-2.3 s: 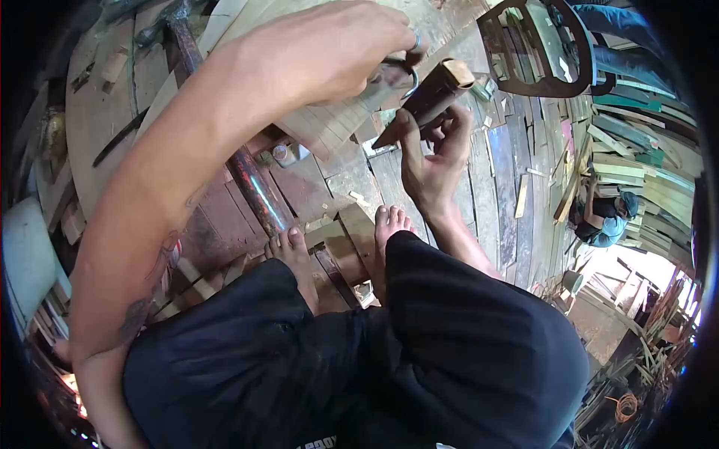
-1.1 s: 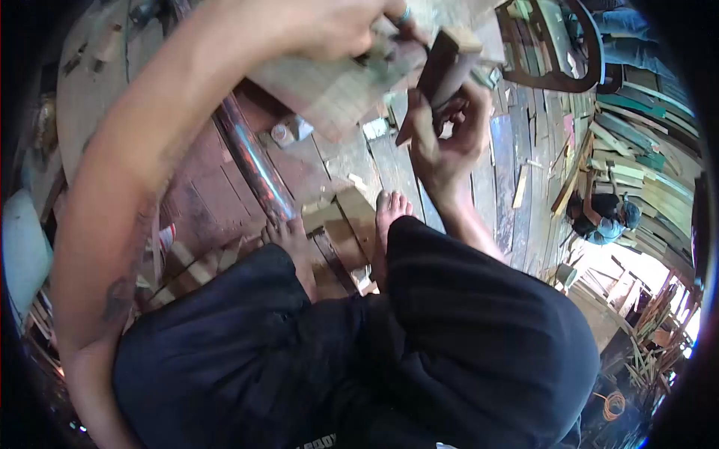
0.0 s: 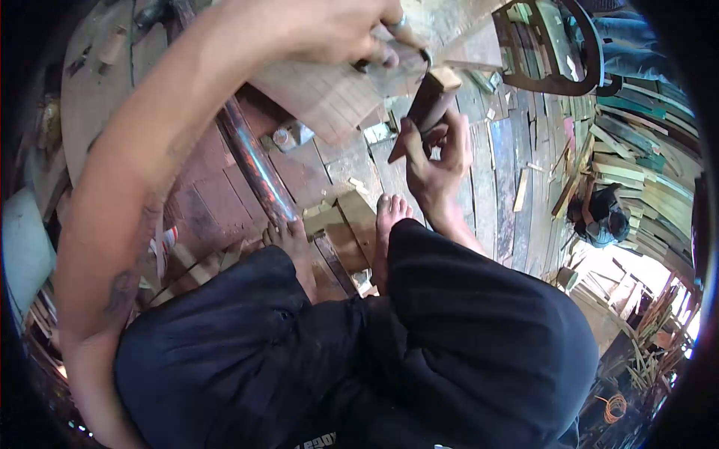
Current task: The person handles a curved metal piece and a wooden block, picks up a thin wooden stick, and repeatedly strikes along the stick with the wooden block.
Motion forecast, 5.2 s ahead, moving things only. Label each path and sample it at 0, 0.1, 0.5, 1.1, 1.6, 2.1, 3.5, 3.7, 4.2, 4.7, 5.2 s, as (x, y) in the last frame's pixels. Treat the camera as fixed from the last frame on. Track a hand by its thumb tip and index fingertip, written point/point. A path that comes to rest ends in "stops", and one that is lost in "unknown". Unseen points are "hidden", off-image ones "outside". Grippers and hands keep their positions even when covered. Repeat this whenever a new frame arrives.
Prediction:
curved metal hook piece: (426, 56) (423, 52) (425, 59) (415, 49) hidden hidden (416, 49) (427, 59) (425, 59) (418, 85) (404, 68)
sandpaper-wrapped wooden block: (427, 110) (438, 89) (426, 109) (433, 84) (433, 87) (432, 87) (432, 82) (424, 114) (441, 112) (446, 111) (421, 111)
left hand: (393, 51)/(392, 47) (399, 43)/(396, 41) (372, 57)/(354, 47) (396, 62)/(391, 57) (385, 65)/(384, 63) (403, 70)/(391, 67) (383, 52)/(385, 47) (386, 49)/(393, 41) (366, 52)/(393, 37) (381, 59)/(406, 51) (382, 65)/(394, 53)
right hand: (403, 123)/(429, 102) (409, 104)/(438, 81) (404, 122)/(430, 102) (406, 107)/(434, 87) (404, 105)/(430, 88) (405, 110)/(432, 91) (409, 101)/(431, 80) (407, 128)/(428, 112) (423, 121)/(445, 107) (413, 128)/(446, 105) (401, 129)/(432, 102)

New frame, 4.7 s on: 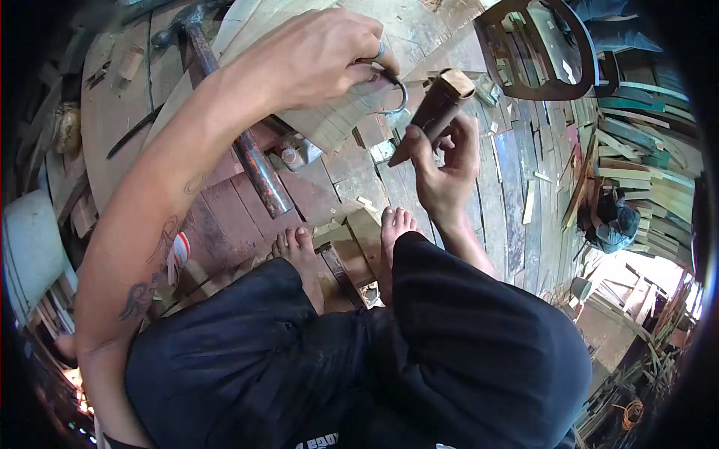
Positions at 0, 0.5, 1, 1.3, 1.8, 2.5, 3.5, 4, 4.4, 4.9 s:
curved metal hook piece: (402, 90) (388, 75) (404, 58) (390, 46) (384, 44) (382, 40) (405, 60) (406, 60) (386, 52) (381, 46)
sandpaper-wrapped wooden block: (434, 114) (410, 116) (463, 91) (430, 98) (426, 83) (423, 92) (426, 93) (434, 90) (415, 82) (412, 81)
left hand: (366, 69)/(389, 60) (368, 74)/(378, 63) (365, 37)/(370, 25) (364, 35)/(364, 25) (363, 36)/(361, 31) (349, 45)/(346, 43) (364, 54)/(366, 39) (373, 59)/(373, 46) (360, 52)/(368, 38) (351, 63)/(371, 40)
right hand: (404, 132)/(433, 109) (393, 134)/(419, 106) (445, 103)/(466, 73) (418, 111)/(444, 64) (411, 94)/(437, 44) (403, 106)/(426, 55) (414, 106)/(447, 69) (410, 107)/(444, 79) (401, 104)/(432, 73) (398, 100)/(428, 68)

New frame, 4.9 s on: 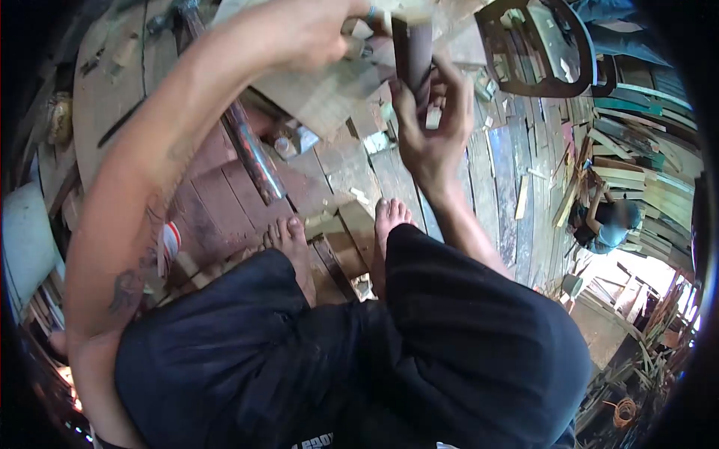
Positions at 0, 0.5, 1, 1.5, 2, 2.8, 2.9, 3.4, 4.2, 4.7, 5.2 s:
curved metal hook piece: (382, 34) (397, 42) (409, 49) (410, 46) outside (433, 17) (437, 18) (453, 28) (440, 91) (439, 103) (446, 106)
sandpaper-wrapped wooden block: (412, 70) (415, 94) (414, 111) (467, 109) outside (452, 3) stops
left hand: (350, 49)/(372, 27) (360, 48)/(376, 33) (359, 49)/(379, 28) (355, 63)/(371, 38) outside (386, 56)/(407, 43) (385, 57)/(408, 46) (392, 64)/(409, 51) (452, 69)/(465, 28) (454, 87)/(471, 45) (446, 55)/(481, 39)
right hand: (397, 88)/(430, 56) (395, 104)/(424, 83) (400, 127)/(423, 105) (462, 108)/(490, 89) outside (424, 8)/outside (428, 10)/outside (452, 36)/outside (454, 64)/(436, 14) (449, 70)/(435, 22) (450, 72)/(417, 42)

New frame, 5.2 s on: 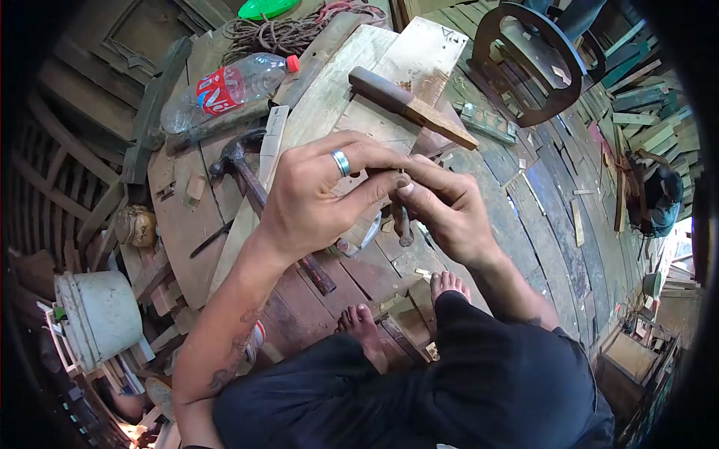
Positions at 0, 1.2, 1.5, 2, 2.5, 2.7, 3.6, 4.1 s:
curved metal hook piece: (403, 211) (393, 200) (398, 167) (401, 184) (410, 196) (413, 199) stops
left hand: (389, 179)/(402, 160) (398, 171)/(381, 162) (405, 182)/(391, 141) (394, 189)/(402, 150) (396, 187)/(405, 148) (400, 185)/(404, 155) (407, 178)/(395, 146) (406, 175)/(392, 136)
right hand: (400, 186)/(379, 169) (393, 170)/(375, 165) (406, 152)/(391, 141) (415, 158)/(396, 150) (413, 164)/(399, 162) (412, 166)/(400, 165) stops

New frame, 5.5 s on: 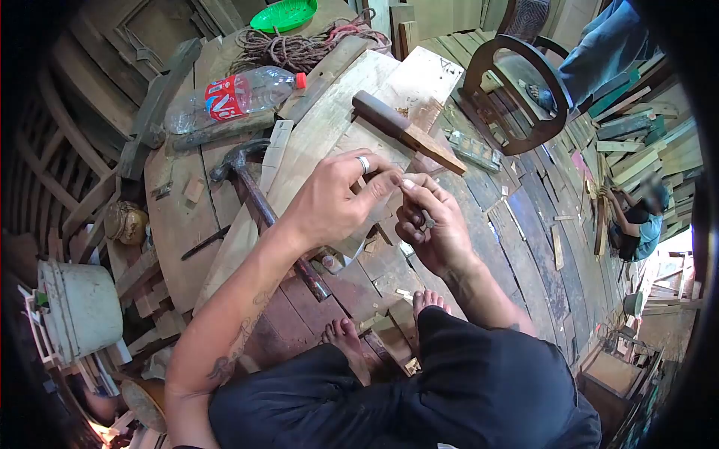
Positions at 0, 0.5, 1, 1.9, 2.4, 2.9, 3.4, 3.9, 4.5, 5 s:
curved metal hook piece: (420, 213) (418, 207) (401, 189) (389, 203) (390, 197) (397, 191) (392, 194) (405, 205) (424, 208) (399, 184)
left hand: (398, 181)/(392, 174) (390, 184)/(388, 174) (373, 166)/(367, 167) (377, 171)/(369, 165) (381, 166)/(375, 161) (381, 164)/(378, 152) (376, 166)/(375, 158) (375, 186)/(397, 166) (390, 217)/(405, 201) (385, 199)/(389, 182)
right hand: (408, 180)/(403, 185) (410, 183)/(399, 193) (446, 161)/(422, 167) (427, 180)/(406, 187) (427, 180)/(407, 179) (436, 173)/(419, 171) (433, 175)/(414, 175) (443, 165)/(422, 167) (441, 166)/(420, 169) (423, 166)/(410, 170)

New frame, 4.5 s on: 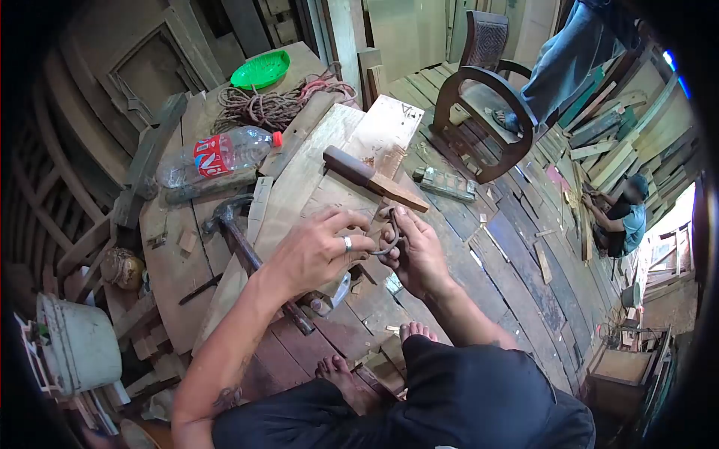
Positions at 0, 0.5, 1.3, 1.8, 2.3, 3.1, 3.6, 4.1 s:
curved metal hook piece: (389, 247) (364, 229) (341, 208) (332, 213) (333, 205) (341, 199) (347, 198) (341, 199)
sandpaper-wrapped wooden block: (374, 178) (374, 178) (376, 182) (417, 197) (409, 239) (380, 235) (374, 231) (375, 242)
left hand: (359, 258)/(370, 242) (353, 242)/(355, 228) (334, 226)/(333, 205) (327, 229)/(334, 188) (327, 221)/(339, 182) (340, 217)/(345, 177) (344, 218)/(356, 181) (336, 218)/(348, 180)
right hand: (401, 208)/(383, 213) (383, 210)/(373, 215) (384, 208)/(387, 177) (432, 225)/(435, 197) (425, 274)/(424, 242) (403, 275)/(390, 241) (392, 265)/(379, 231) (397, 279)/(383, 246)

